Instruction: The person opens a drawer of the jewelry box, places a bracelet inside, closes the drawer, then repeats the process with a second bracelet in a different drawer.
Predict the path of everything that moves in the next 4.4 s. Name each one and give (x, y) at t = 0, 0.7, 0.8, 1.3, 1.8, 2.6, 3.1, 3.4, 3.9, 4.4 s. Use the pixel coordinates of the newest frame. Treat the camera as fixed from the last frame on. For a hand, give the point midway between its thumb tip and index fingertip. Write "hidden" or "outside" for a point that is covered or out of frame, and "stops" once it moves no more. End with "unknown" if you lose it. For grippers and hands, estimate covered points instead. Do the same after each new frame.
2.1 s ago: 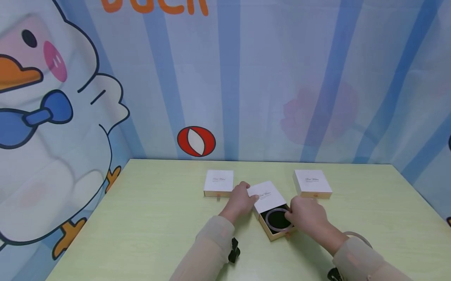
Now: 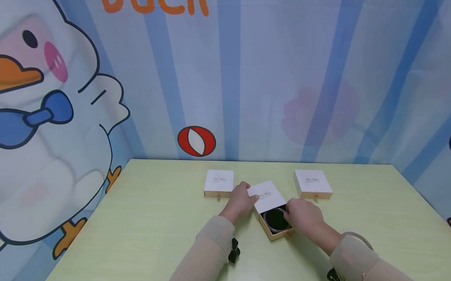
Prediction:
right hand: (282, 210) (282, 211) (282, 210) (285, 206) (287, 209) (286, 221) (287, 219) (288, 218) (287, 217) (286, 215)

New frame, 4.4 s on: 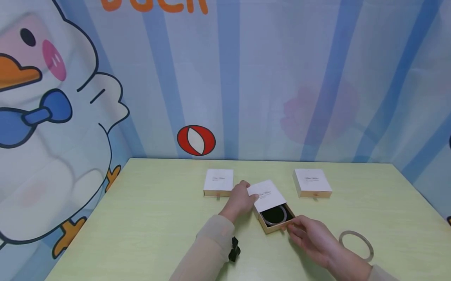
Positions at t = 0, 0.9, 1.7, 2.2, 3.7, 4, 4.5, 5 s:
right hand: (285, 214) (283, 209) (282, 206) (282, 205) (279, 202) stops

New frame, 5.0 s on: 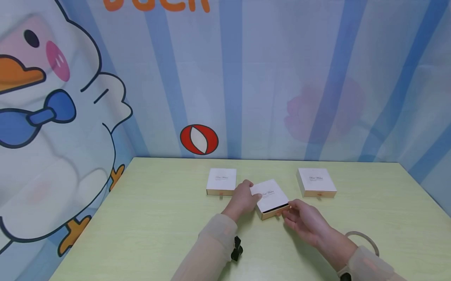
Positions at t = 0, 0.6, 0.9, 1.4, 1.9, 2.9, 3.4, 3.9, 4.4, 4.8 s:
left hand: (253, 186) (254, 186) (253, 186) (253, 186) (250, 185) (265, 195) (265, 200) (265, 200) (265, 198) (262, 194)

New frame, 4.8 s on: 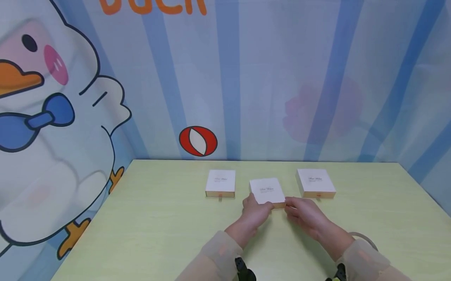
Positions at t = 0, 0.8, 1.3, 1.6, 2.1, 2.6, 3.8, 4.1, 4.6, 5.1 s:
white jewelry box with drawer: (267, 192) (266, 188) (266, 186) stops
left hand: (261, 195) (255, 188) (256, 185) (255, 184) (255, 184) (257, 185) (264, 184) (268, 183) (276, 183) (288, 182)

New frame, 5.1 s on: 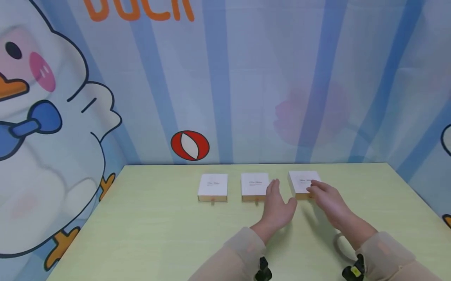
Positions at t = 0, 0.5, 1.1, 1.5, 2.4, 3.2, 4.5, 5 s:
white jewelry box with drawer: (305, 184) (305, 184) (307, 185) (306, 185) (302, 190) (301, 194) stops
left hand: (280, 184) (286, 187) (296, 191) (296, 192) (287, 195) stops
right hand: (303, 180) (314, 179) (318, 183) (315, 185) (313, 190) (313, 194) (301, 205) (299, 206)

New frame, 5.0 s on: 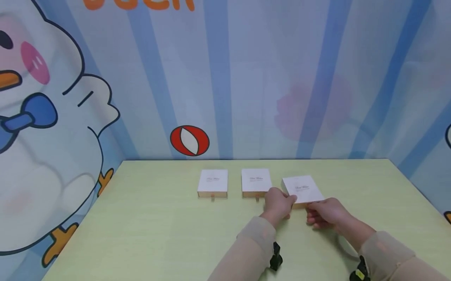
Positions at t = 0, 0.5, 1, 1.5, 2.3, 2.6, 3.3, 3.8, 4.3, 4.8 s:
right hand: (300, 203) (300, 204) (301, 208) (303, 211) (304, 214) (306, 215) (307, 218) (307, 219) (307, 221) (309, 224)

